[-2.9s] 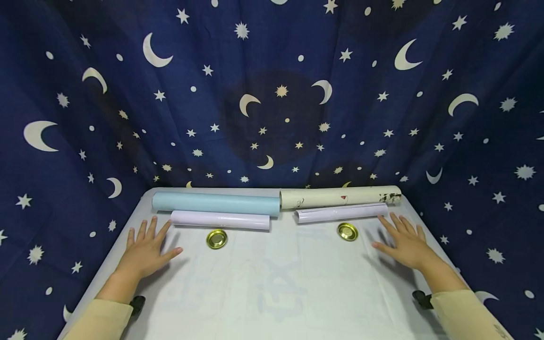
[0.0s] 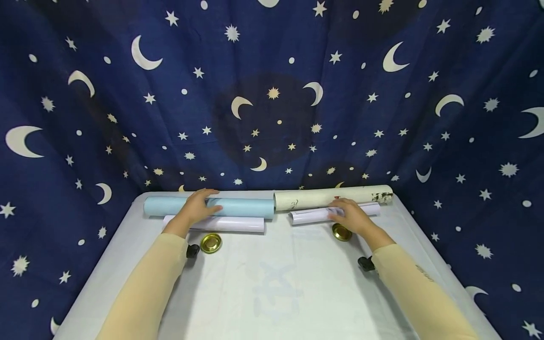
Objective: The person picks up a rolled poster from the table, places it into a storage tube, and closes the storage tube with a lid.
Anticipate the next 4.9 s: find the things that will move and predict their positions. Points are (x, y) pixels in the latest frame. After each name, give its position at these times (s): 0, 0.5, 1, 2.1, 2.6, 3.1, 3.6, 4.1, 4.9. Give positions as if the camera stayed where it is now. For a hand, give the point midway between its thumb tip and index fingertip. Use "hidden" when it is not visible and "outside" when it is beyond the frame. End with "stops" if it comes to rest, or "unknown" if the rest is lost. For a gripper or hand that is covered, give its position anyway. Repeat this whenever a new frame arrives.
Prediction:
light blue storage tube: (209, 207) (209, 207) (209, 210) (206, 210) (196, 212) (194, 218) (197, 223) (200, 224) (204, 231)
rolled white poster: (335, 214) (335, 214) (334, 215) (337, 216) (343, 212) (341, 213) (331, 213) (321, 214) (316, 215)
left hand: (228, 200) (230, 205) (231, 207) (231, 206) (222, 207) (221, 215) (223, 221) (226, 224) (229, 228)
right hand: (338, 211) (336, 214) (334, 215) (334, 214) (338, 212) (336, 212) (327, 212) (317, 217) (309, 217)

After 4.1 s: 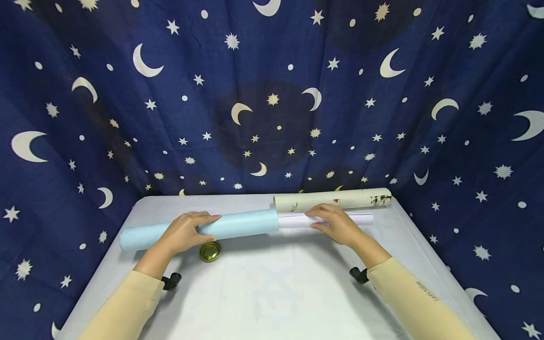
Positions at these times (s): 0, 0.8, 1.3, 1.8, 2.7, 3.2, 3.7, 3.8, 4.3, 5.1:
light blue storage tube: (200, 230) (203, 237) (205, 237) (206, 238) (203, 237) (203, 238) (203, 238) (204, 238) (206, 238) (209, 237)
rolled white poster: (321, 219) (316, 220) (312, 219) (307, 219) (305, 219) (305, 219) (305, 219) (304, 219) (299, 223) (300, 224)
left hand: (225, 229) (229, 233) (232, 233) (233, 234) (230, 232) (230, 233) (231, 234) (231, 234) (234, 234) (237, 234)
right hand: (317, 222) (309, 222) (305, 224) (300, 225) (328, 214) (337, 217) (335, 218) (334, 218) (325, 220) (314, 222)

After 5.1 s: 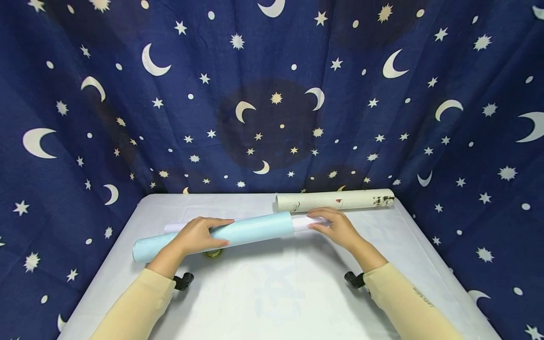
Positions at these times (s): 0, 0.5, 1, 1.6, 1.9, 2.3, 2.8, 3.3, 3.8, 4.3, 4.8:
right hand: (318, 222) (314, 222) (315, 219) (329, 216) (331, 218) (331, 219) (325, 221) (319, 223) (315, 224) (311, 226) (309, 230)

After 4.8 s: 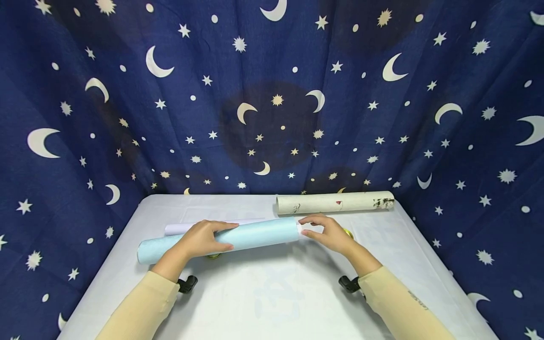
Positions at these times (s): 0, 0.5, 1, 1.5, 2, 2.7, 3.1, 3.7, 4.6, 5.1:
right hand: (310, 228) (306, 230) (310, 227) (323, 223) (335, 225) (349, 228) (350, 232) stops

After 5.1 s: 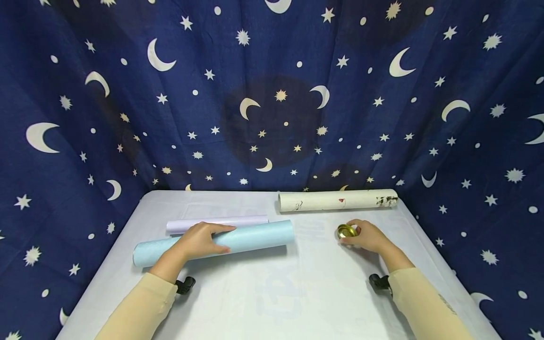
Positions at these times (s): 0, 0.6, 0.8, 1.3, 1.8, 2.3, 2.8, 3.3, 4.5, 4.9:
round gold lid: (347, 231) (346, 229) (345, 229) (341, 228) (329, 229) (319, 229) (311, 226) (306, 227) (300, 229) (300, 228)
right hand: (353, 234) (353, 230) (352, 230) (349, 231) (339, 232) (328, 232) (320, 228) (316, 228) (308, 229) (308, 228)

